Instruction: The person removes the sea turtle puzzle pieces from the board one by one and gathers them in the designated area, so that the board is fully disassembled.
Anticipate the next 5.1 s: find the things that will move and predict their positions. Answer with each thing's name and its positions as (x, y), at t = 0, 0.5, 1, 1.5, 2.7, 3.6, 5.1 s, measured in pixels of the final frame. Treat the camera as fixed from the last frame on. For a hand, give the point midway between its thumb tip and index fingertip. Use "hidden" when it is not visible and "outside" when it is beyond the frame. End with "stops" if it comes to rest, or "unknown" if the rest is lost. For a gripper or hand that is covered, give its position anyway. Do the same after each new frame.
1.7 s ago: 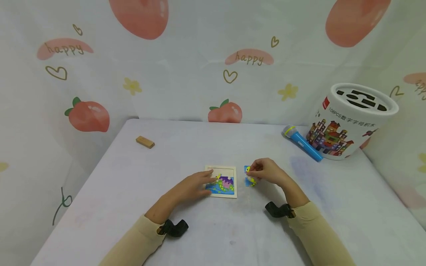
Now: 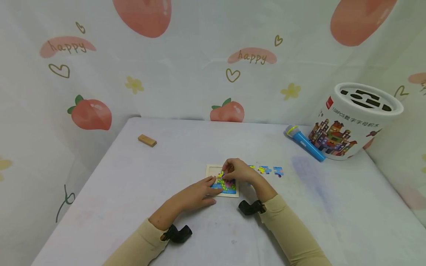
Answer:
yellow and green puzzle piece: (222, 179) (223, 177) (232, 177) (246, 180) (266, 182) stops
right hand: (220, 176) (222, 173) (233, 172) (246, 175) (266, 177) (267, 180) (261, 178)

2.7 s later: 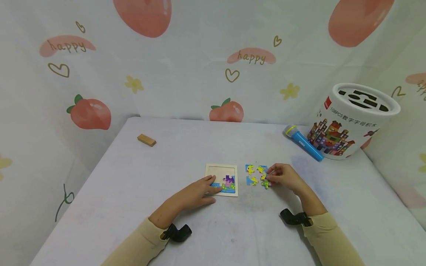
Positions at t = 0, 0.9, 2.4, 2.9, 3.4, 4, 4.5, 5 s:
purple and pink puzzle piece: (230, 180) (230, 180) (230, 180) (230, 180) (229, 180) (229, 179) (233, 176) (249, 178)
right hand: (265, 176) (266, 179) (260, 177) (236, 176) (227, 179) (227, 178) (233, 175) (249, 176)

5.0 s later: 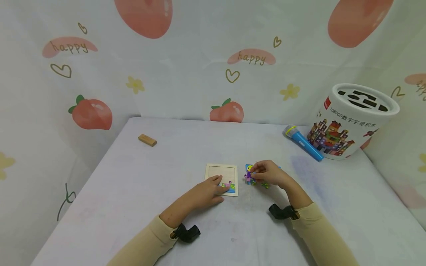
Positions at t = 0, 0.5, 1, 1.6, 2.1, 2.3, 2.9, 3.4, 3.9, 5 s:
purple and pink puzzle piece: (249, 177) (264, 180) (276, 180) (279, 182) stops
right hand: (249, 175) (263, 179) (275, 180) (280, 182) (281, 182) (282, 182) (281, 184) (282, 183) (268, 178) (214, 181)

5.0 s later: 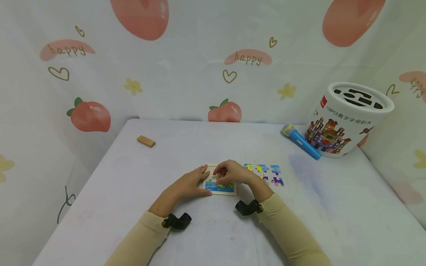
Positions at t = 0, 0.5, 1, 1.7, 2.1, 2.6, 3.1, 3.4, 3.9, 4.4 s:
blue corner puzzle piece: (210, 185) (210, 185) (210, 185) (210, 184) (213, 184) (226, 185) (241, 187) (247, 188) (250, 191) (251, 191)
right hand: (212, 181) (208, 186) (208, 184) (208, 183) (211, 181) (224, 182) (239, 184) (245, 185) (249, 188) (251, 188)

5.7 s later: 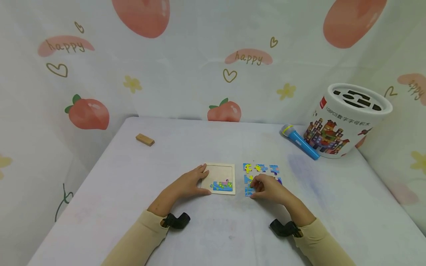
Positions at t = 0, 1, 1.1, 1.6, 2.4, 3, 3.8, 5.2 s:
blue and green puzzle piece: (218, 186) (218, 186) (218, 186) (218, 186) (218, 186) (217, 186) (217, 186) (229, 190)
right hand: (250, 194) (241, 185) (237, 185) (222, 184) (219, 188) (219, 188) (219, 187) (230, 188)

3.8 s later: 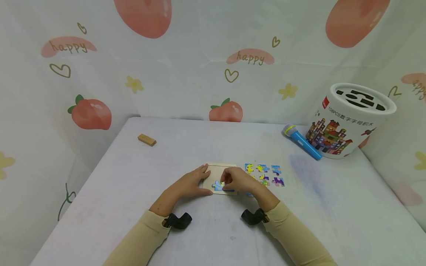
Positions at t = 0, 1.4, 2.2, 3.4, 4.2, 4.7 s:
blue and green puzzle piece: (219, 186) (230, 190) (250, 191) (265, 193) stops
right hand: (220, 187) (231, 189) (251, 189) (266, 190) (269, 192) (268, 195)

